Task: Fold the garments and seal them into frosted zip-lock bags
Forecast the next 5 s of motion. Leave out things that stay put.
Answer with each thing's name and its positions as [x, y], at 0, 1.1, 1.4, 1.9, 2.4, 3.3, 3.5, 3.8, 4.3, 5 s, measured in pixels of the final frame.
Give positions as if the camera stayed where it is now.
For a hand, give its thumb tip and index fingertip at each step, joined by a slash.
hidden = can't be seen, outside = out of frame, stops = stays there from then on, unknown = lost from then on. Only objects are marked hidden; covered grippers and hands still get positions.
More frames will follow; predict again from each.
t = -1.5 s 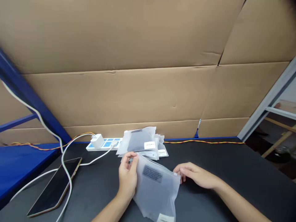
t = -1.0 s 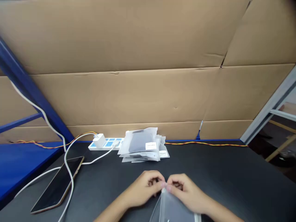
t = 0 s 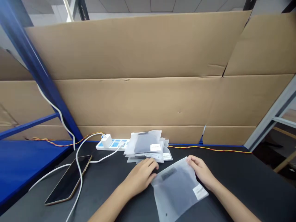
frosted zip-lock bag: [178, 189] [149, 142] [149, 143] [149, 143] [146, 143] stops
navy blue garment: [178, 188] hidden hidden hidden [145, 144] stops
left hand: [158, 177]/[159, 176] [149, 144]/[151, 138] [157, 144]/[158, 136] [154, 143]/[156, 135] [176, 209]/[184, 195] [178, 212]/[184, 200] [178, 212]/[184, 201] [177, 209]/[184, 200] [178, 212]/[185, 200] [173, 200]/[181, 196]
right hand: [186, 160]/[191, 166] [185, 165]/[183, 171] [184, 165]/[183, 171] [183, 164]/[183, 169] [182, 164]/[179, 157] stops

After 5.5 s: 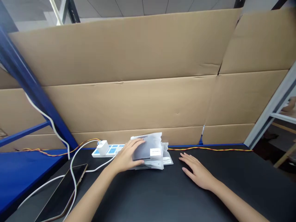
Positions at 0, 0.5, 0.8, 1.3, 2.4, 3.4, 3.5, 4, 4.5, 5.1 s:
frosted zip-lock bag: [146, 147] [152, 148] [191, 208] [183, 210] [185, 209] [175, 207] [176, 207] [192, 204] [203, 200] [191, 154]
navy blue garment: [144, 149] [150, 148] [191, 211] [184, 212] [185, 212] [178, 207] [178, 207] [186, 177] [199, 157] [197, 154]
left hand: [143, 160]/[145, 142] [144, 157]/[150, 153] outside [170, 192]/[172, 184] [168, 180]/[163, 187] [166, 176]/[167, 182] [166, 177]/[167, 182] [169, 181]/[171, 187] outside/[194, 220] [190, 179]/[193, 168]
right hand: [183, 168]/[179, 159] [187, 160]/[182, 161] [185, 177]/[182, 178] [187, 195]/[187, 193] [219, 215]/[217, 210] [187, 209]/[180, 196] [188, 216]/[179, 200] [192, 183]/[192, 179] [204, 154]/[203, 153] [205, 152]/[202, 148]

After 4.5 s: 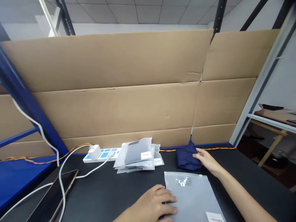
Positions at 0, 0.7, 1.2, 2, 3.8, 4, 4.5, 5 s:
frosted zip-lock bag: [192, 199] [181, 155] [187, 156] stops
navy blue garment: [188, 157] [188, 154] [156, 203] [157, 205] [156, 217] [149, 209] [150, 197] [150, 197]
left hand: outside/[181, 216] [178, 178]/[181, 167] [154, 213]/[154, 199] [143, 216]/[143, 199] [136, 209]/[139, 205] [134, 179]/[137, 182] [132, 174]/[134, 179] [132, 172]/[134, 179]
right hand: [192, 154]/[192, 153] [192, 152]/[190, 149] [162, 194]/[165, 190] [174, 192]/[168, 197] unknown

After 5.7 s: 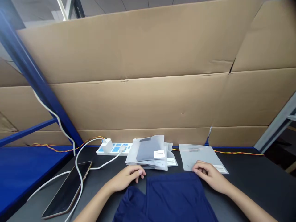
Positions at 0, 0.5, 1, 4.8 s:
left hand: [144, 171]/[146, 177] [143, 192]/[149, 177] [144, 186]/[148, 175] unknown

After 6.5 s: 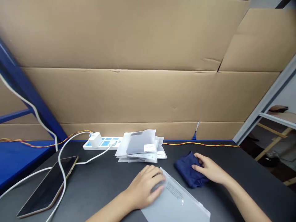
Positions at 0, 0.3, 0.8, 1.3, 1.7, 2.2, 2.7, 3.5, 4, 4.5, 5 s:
frosted zip-lock bag: [173, 202] [170, 209] [158, 214] [154, 212] [155, 211] [161, 211] [161, 212] [159, 206] [151, 206] [151, 204] [145, 207]
navy blue garment: [199, 175] [188, 173] [184, 174] [177, 180] [178, 185] [178, 187] [176, 188] [173, 191] [170, 198] [168, 195] [162, 200]
left hand: [162, 186]/[165, 184] [164, 194]/[170, 182] [157, 191]/[159, 195] [157, 185]/[157, 187] [157, 182]/[157, 186] [156, 180]/[157, 186] [162, 183]/[161, 183] [151, 172]/[151, 175] [155, 171]/[152, 177] stops

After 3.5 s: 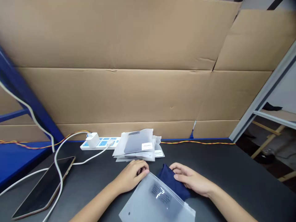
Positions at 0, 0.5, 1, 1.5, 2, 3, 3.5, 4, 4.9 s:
frosted zip-lock bag: [156, 204] [149, 204] [149, 202] [143, 204] [154, 197] [165, 205] [166, 209] [168, 209] [171, 203]
navy blue garment: [170, 188] [167, 195] [165, 192] [160, 197] [159, 183] [165, 194] [166, 205] [167, 209] [171, 205]
left hand: [149, 170]/[149, 173] [153, 169]/[150, 175] [152, 167]/[149, 174] [152, 169]/[149, 174] [147, 162]/[145, 167] [149, 178]/[147, 181] [155, 193]/[156, 197] [153, 190]/[150, 197] [159, 186]/[156, 192]
right hand: [173, 176]/[171, 173] [166, 188]/[172, 184] [164, 179]/[171, 179] [162, 194]/[166, 188] [181, 201]/[176, 177] [181, 185]/[173, 185] [184, 190]/[178, 196] [183, 189]/[173, 188] [175, 167]/[176, 165]

